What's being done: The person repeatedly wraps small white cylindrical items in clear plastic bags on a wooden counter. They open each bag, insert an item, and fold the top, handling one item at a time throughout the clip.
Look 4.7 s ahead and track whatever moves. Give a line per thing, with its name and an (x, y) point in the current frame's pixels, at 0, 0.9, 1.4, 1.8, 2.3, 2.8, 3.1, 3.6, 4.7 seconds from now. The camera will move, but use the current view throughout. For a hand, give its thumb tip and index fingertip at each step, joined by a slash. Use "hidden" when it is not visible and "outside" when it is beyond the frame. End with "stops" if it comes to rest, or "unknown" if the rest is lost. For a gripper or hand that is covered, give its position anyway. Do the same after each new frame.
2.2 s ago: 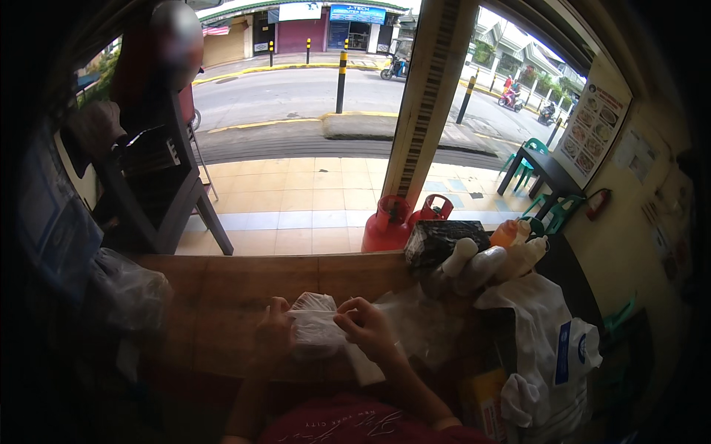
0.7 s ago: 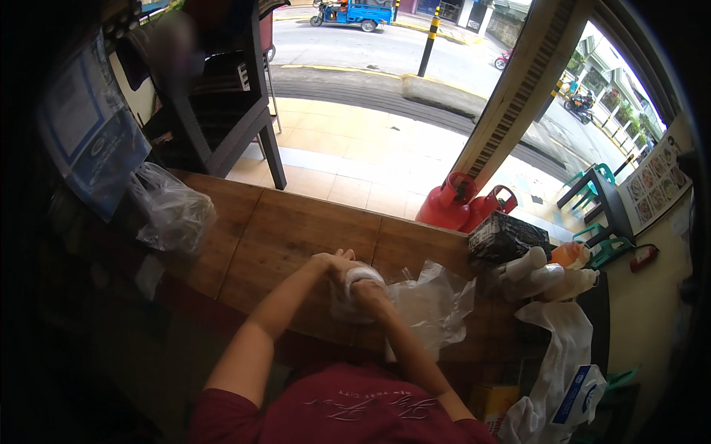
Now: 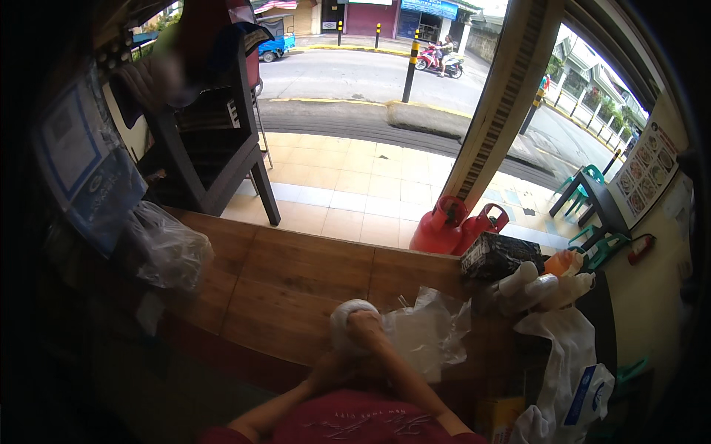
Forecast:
clear plastic bag: hidden hidden hidden hidden (412, 326) (348, 321) (301, 284) (358, 316) (363, 305)
loose bunch of clear plastic bags: (435, 325) (435, 325) (435, 325) (435, 328) (427, 328) (416, 333) (452, 340) (473, 344) (473, 344)
left hand: (354, 368)/(353, 354) (340, 363)/(343, 352) (317, 357)/(320, 347) (353, 346)/(358, 341) (408, 341)/(409, 343) (304, 295)/(316, 296) (259, 278)/(269, 275) (367, 328)/(367, 332) (337, 312)/(344, 276)
right hand: (350, 325)/(354, 324) (346, 319)/(348, 318) (425, 333)/(430, 331) (443, 358)/(450, 359) (420, 337)/(416, 335) (453, 329)/(451, 331) (479, 335)/(494, 336) (403, 339)/(406, 332) (402, 321)/(401, 312)

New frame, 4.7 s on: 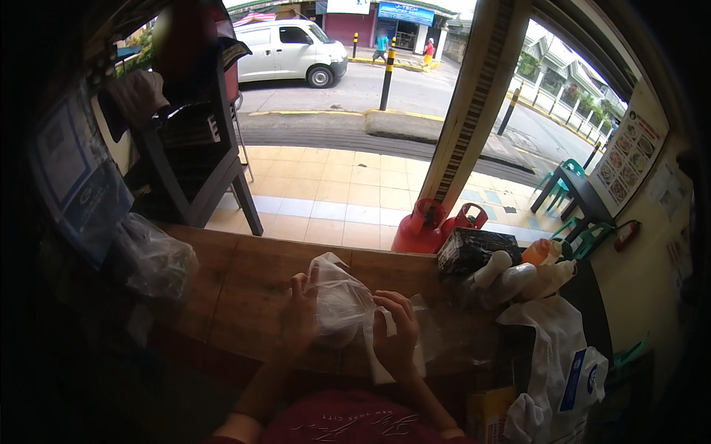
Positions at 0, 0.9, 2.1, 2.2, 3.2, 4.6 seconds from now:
clear plastic bag: (339, 300) (347, 308) (328, 317) (328, 316) (335, 312) (329, 316)
left hand: (316, 310)/(320, 274) (348, 338)/(379, 305) (360, 375)/(356, 361) (363, 367)/(358, 353) (334, 334)/(335, 293) (368, 313)/(368, 311)
right hand: (376, 312)/(374, 304) (325, 311)/(324, 304) (327, 326)/(329, 325) (327, 325)/(328, 324) (324, 319)/(328, 318) (364, 326)/(368, 318)

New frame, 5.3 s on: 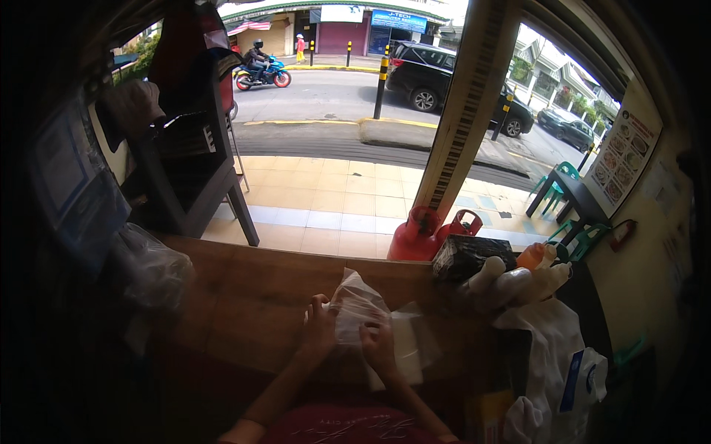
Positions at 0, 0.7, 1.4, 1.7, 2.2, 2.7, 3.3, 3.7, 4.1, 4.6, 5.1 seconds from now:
clear plastic bag: (358, 305) (375, 301) (381, 314) (370, 314) (323, 307) (321, 313) (320, 307) (327, 305) (328, 303) (325, 307) (327, 316)
left hand: (330, 322)/(340, 302) (364, 355)/(388, 332) (381, 358)/(402, 342) (376, 378)/(399, 355) (316, 327)/(349, 293) (313, 333)/(317, 310) (330, 358)/(330, 348) (340, 358)/(338, 348) (342, 364)/(342, 352) (329, 347)/(329, 305) (309, 343)/(293, 312)
right hand: (363, 325)/(367, 314) (388, 305)/(382, 302) (371, 302)/(371, 294) (383, 309)/(373, 295) (316, 322)/(315, 306) (331, 325)/(332, 326) (326, 325)/(329, 324) (323, 323)/(324, 323) (323, 324)/(326, 324) (323, 335)/(325, 334) (372, 331)/(378, 317)

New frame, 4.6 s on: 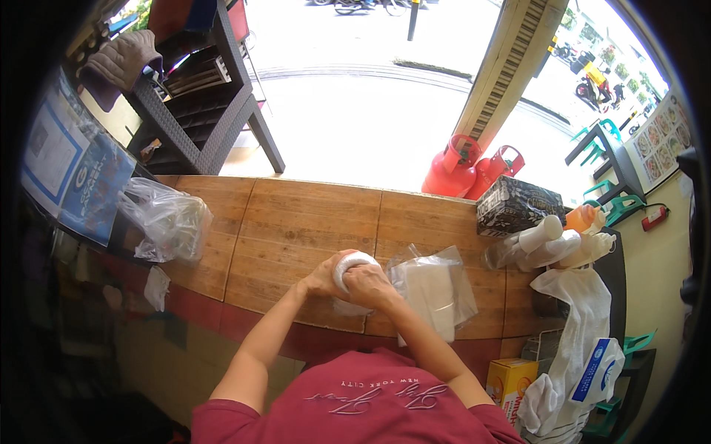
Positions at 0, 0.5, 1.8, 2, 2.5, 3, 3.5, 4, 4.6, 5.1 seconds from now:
clear plastic bag: (354, 272) (360, 295) stops
clear plastic bag: hidden hidden (407, 289) (407, 279) (411, 277) (412, 282) (404, 284) (403, 285) (383, 276) (393, 291)
thin bunch of clear plastic bags: (438, 283) (438, 283) (412, 291) (411, 284) (415, 283) (417, 287) (411, 290) (411, 294) (467, 297) (484, 317)
left hand: (356, 300)/(359, 251) (334, 293)/(318, 257) (385, 277)/(394, 277) (394, 285)/(397, 283) (387, 279)/(389, 282) (384, 275)/(392, 276) (386, 274)/(391, 279) (391, 281)/(388, 281) (366, 263)/(372, 260) (381, 284)/(381, 283)
right hand: (351, 285)/(352, 284) (405, 284)/(413, 269) (431, 282)/(423, 275) (420, 289)/(417, 277) (426, 281)/(415, 279) (422, 287)/(418, 274) (424, 285)/(416, 280) (409, 288)/(407, 283) (501, 292)/(516, 290) (392, 288)/(392, 286)

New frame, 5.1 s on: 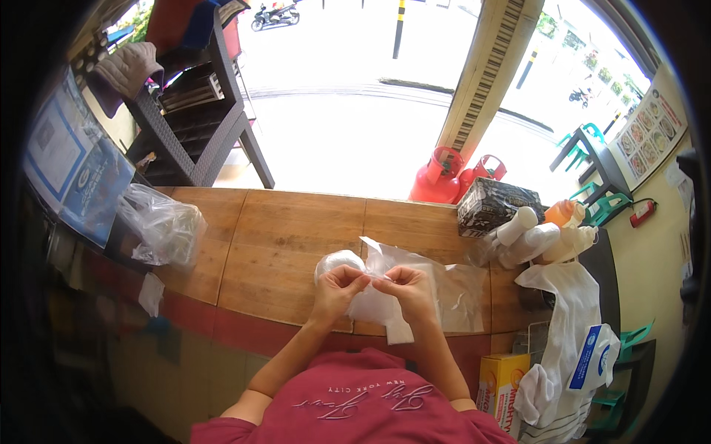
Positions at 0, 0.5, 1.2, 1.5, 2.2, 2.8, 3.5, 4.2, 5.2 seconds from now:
clear plastic bag: (378, 284) (388, 285) (326, 219) (365, 230) (427, 276) (344, 261) (333, 273) (338, 267) (335, 266)
thin bunch of clear plastic bags: (458, 297) (458, 297) (433, 271) (448, 291) (448, 291) (448, 291) (448, 291) (448, 291) (453, 272)
left hand: (367, 278)/(366, 278) (361, 287)/(368, 274) (287, 230)/(291, 183) (337, 244)/(349, 200) (398, 318)/(434, 301) (340, 289)/(378, 251) (319, 299)/(316, 277) (378, 301)/(373, 292) (354, 316)/(361, 307)
right hand: (377, 282)/(377, 280) (437, 268)/(433, 267) (444, 285)/(447, 284) (425, 272)/(418, 266) (407, 275)/(413, 257) (329, 274)/(330, 265) (338, 281)/(342, 282) (333, 278)/(336, 280) (434, 278)/(439, 271)

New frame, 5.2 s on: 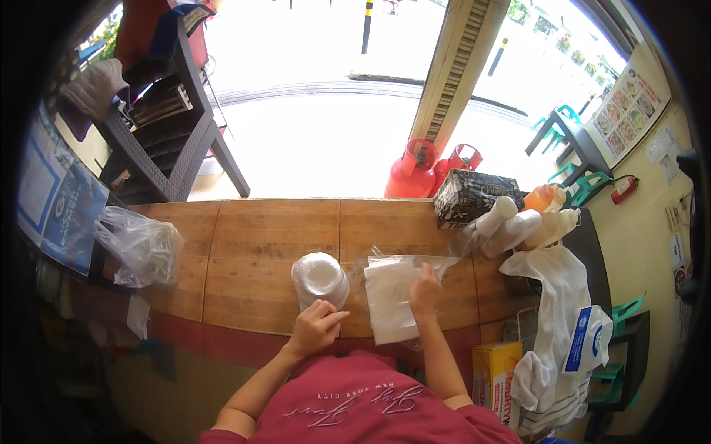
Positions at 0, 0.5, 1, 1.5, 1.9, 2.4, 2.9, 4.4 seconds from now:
clear plastic bag: (428, 269) (379, 274) (363, 280) (368, 273) (351, 269) (331, 270) (343, 276) (347, 262)
thin bunch of clear plastic bags: (433, 270) (380, 279) (362, 284) (367, 280) (414, 277) (444, 283) stops
left hand: (339, 321)/(344, 312) (374, 281)/(370, 281) (364, 293)/(363, 294) (352, 283)/(351, 285) (324, 266)/(334, 267) (308, 260)/(306, 259) (336, 280)/(332, 284) (336, 312)/(358, 257)
right hand: (416, 275)/(420, 267) (357, 316)/(360, 306) (371, 285)/(366, 285) (384, 280)/(371, 279) (433, 271)/(433, 269) (491, 272)/(504, 273) (366, 266)/(353, 269) (310, 287)/(305, 267)

